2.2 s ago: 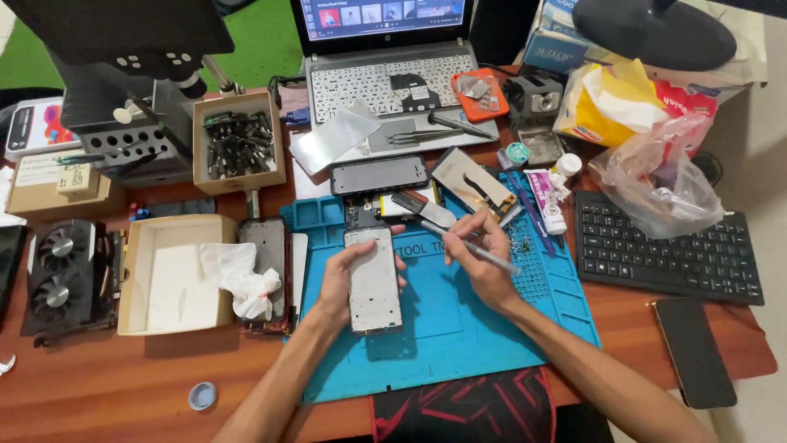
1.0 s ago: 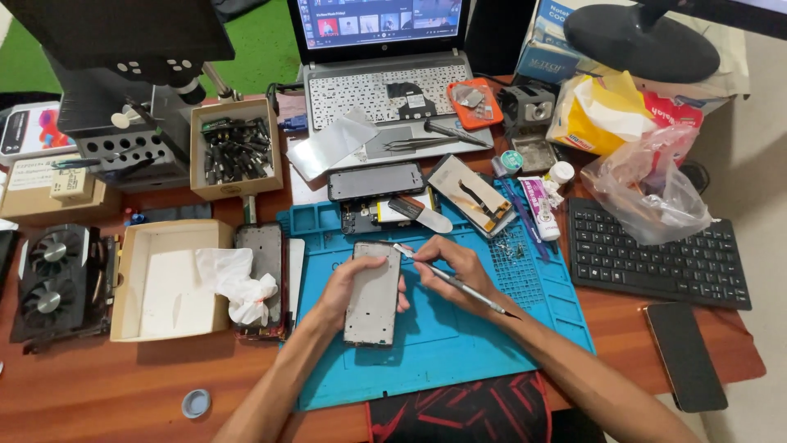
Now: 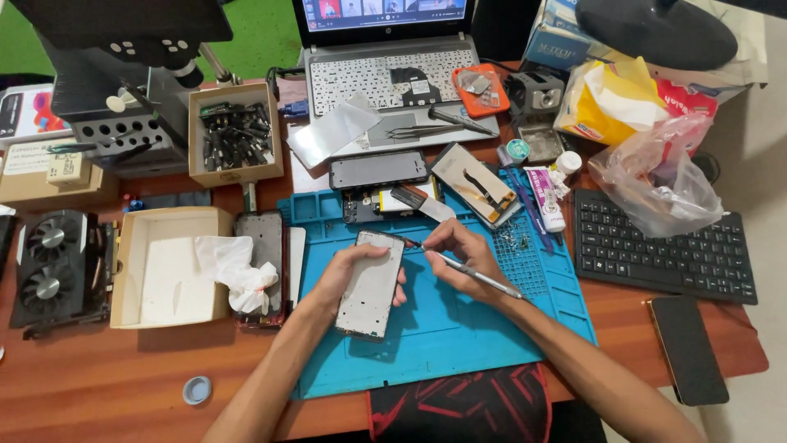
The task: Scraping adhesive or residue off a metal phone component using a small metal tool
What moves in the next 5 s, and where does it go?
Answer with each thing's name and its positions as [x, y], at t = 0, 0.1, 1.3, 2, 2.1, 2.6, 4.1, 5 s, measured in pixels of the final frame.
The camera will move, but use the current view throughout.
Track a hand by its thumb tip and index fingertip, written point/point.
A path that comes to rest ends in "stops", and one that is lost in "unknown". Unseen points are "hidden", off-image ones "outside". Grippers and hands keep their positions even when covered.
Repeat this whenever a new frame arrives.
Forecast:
silver metal phone frame: [370, 284] [369, 284] [373, 291] [376, 291] [375, 293] [377, 299] [377, 294] [381, 289]
left hand: [386, 249]/[407, 273] [392, 248]/[406, 270] [394, 259]/[410, 277] [398, 264]/[411, 270] [398, 268]/[408, 268] [426, 274]/[415, 268] [401, 269]/[410, 277] [402, 256]/[415, 260]
right hand: [428, 253]/[427, 244] [426, 254]/[426, 245] [422, 254]/[423, 249] [424, 254]/[424, 251] [422, 253]/[422, 250] [414, 258]/[414, 254] [413, 261]/[421, 262] [432, 253]/[440, 256]

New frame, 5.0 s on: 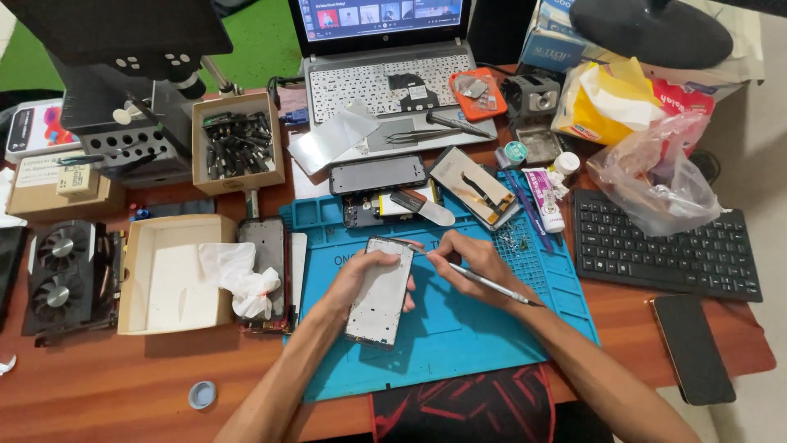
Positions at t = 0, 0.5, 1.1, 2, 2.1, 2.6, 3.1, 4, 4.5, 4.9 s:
silver metal phone frame: [380, 292] [379, 293] [376, 291] [382, 298] [381, 297] [385, 303] [385, 307] [377, 293] [375, 288] [387, 311]
left hand: [400, 260]/[413, 263] [402, 261]/[414, 263] [395, 260]/[411, 269] [416, 269]/[410, 265] [406, 268]/[410, 266] [421, 276]/[415, 268] [421, 288]/[426, 281] [348, 223]/[420, 254] [351, 222]/[413, 252] [396, 258]/[432, 287]
right hand: [430, 255]/[439, 259] [431, 256]/[437, 260] [433, 255]/[434, 250] [426, 262]/[427, 260] [430, 261]/[430, 259] [427, 265]/[425, 262] [421, 265]/[414, 260] [419, 270]/[420, 265] [422, 264]/[417, 261] [416, 267]/[445, 264]

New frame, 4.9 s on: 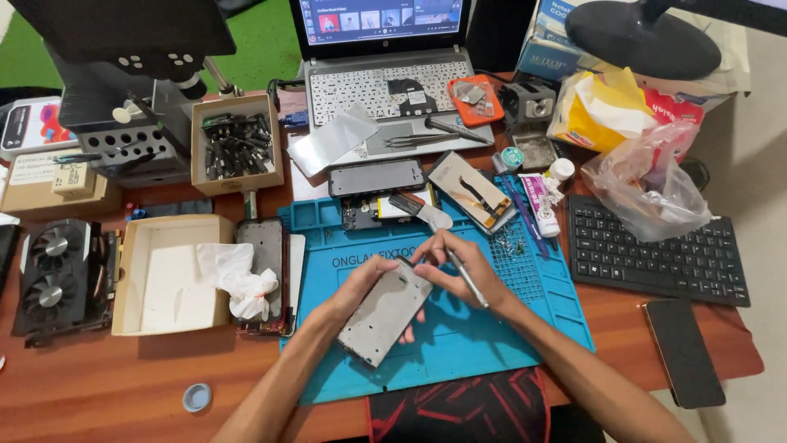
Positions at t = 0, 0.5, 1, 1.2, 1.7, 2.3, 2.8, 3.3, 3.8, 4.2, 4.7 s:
silver metal phone frame: [385, 313] [394, 242] [361, 242] [359, 244] [356, 244] [355, 243] [357, 245] [363, 247] [364, 250] stops
slim silver scraper tool: [460, 266] [480, 241] [473, 271] [453, 277] [441, 288] stops
left hand: [394, 260]/[430, 289] [418, 286]/[398, 226] [377, 241]/[391, 224] [384, 247]/[390, 230] [382, 248]/[387, 231] [380, 248]/[387, 231] [383, 249]/[388, 233] [386, 254]/[393, 237] [395, 258]/[392, 239] [397, 255]/[395, 238] [396, 256]/[396, 249]
right hand: [414, 269]/[443, 266] [434, 232]/[466, 233] [452, 238]/[435, 238] [423, 262]/[423, 249] [412, 270]/[417, 270] [413, 279]/[422, 276] [409, 282]/[422, 279] [411, 278]/[420, 277] [409, 274]/[417, 273] stops

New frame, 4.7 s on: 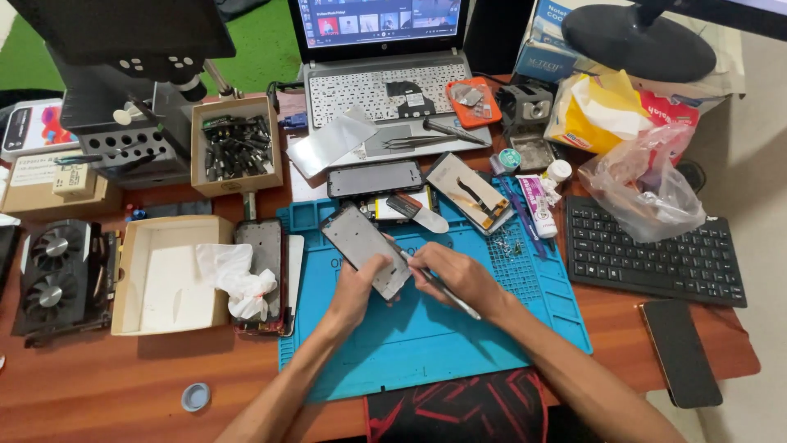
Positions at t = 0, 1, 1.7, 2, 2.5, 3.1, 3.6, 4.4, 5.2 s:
left hand: [392, 255]/[392, 249] [393, 261]/[399, 249] [388, 260]/[396, 246] [388, 260]/[396, 247] [394, 264]/[401, 258] [394, 266]/[397, 259] [398, 259]/[399, 238] [375, 237]/[375, 225] [380, 247]/[379, 231]
right hand: [409, 272]/[413, 269] [408, 278]/[423, 281] [411, 280]/[425, 285] [410, 283]/[424, 286] [405, 273]/[421, 277] [406, 268]/[412, 269] [411, 273]/[416, 274] [408, 274]/[406, 270] [413, 269]/[422, 267]

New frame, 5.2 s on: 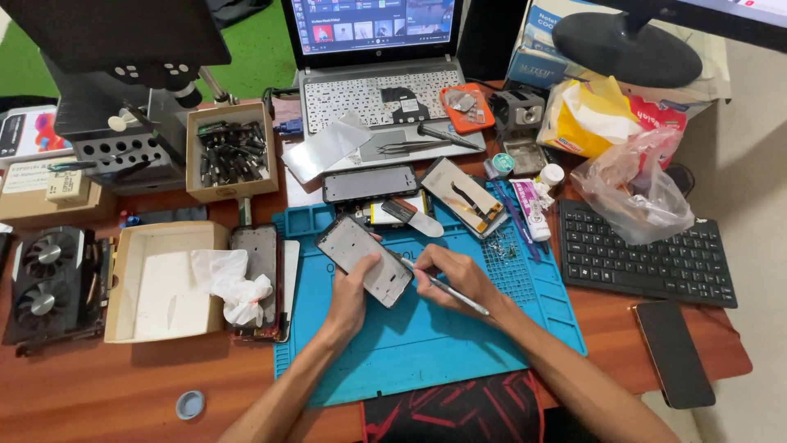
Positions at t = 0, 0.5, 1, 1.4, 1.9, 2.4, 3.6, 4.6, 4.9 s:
silver metal phone frame: [364, 260] [361, 261] [369, 264] [368, 264] [373, 270] [376, 274] [378, 273] [372, 270] [371, 268]
left hand: [378, 251]/[377, 236] [377, 240]/[373, 230] [380, 251]/[377, 231] [373, 243]/[376, 231] [378, 258]/[382, 239] [385, 252]/[377, 241] [405, 258]/[383, 234] [389, 246]/[371, 227] [381, 251]/[367, 233]
right hand: [411, 273]/[419, 271] [410, 276]/[418, 273] [412, 278]/[422, 275] [409, 279]/[420, 277] [405, 274]/[417, 273] [407, 272]/[415, 272] [406, 266]/[405, 266] [427, 253]/[413, 249] [411, 278]/[412, 273]

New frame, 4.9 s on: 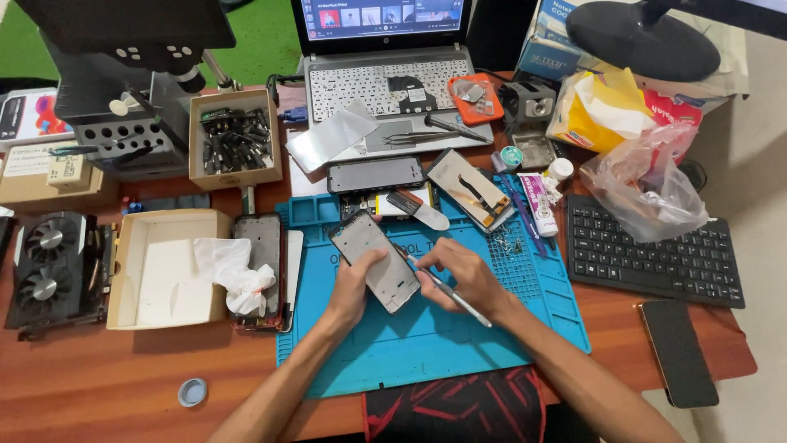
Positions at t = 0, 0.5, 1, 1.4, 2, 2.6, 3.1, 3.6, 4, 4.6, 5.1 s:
silver metal phone frame: [375, 261] [386, 271] [387, 272] [345, 247] [342, 247] [342, 247] [346, 250] [349, 251] [358, 254] stops
slim silver scraper tool: [449, 292] [440, 282] [439, 278] [440, 290] [446, 293] [443, 291] [437, 289] [446, 292] [442, 293] [446, 294] [462, 293]
left hand: [386, 244]/[371, 225] [404, 256]/[386, 234] [402, 262]/[390, 245] [359, 229]/[350, 216] [356, 227]/[338, 214] [354, 227]/[337, 212] [359, 231]/[347, 216] [363, 233]/[354, 221] [373, 236]/[363, 222] stops
right hand: [416, 272]/[417, 267] [410, 264]/[410, 261] [408, 258]/[410, 257] [410, 273]/[409, 278] [415, 277]/[418, 278] [414, 279]/[419, 282] [408, 276]/[413, 281] [411, 285]/[421, 286] [406, 279]/[418, 281] [409, 279]/[424, 284] [420, 273]/[418, 267]

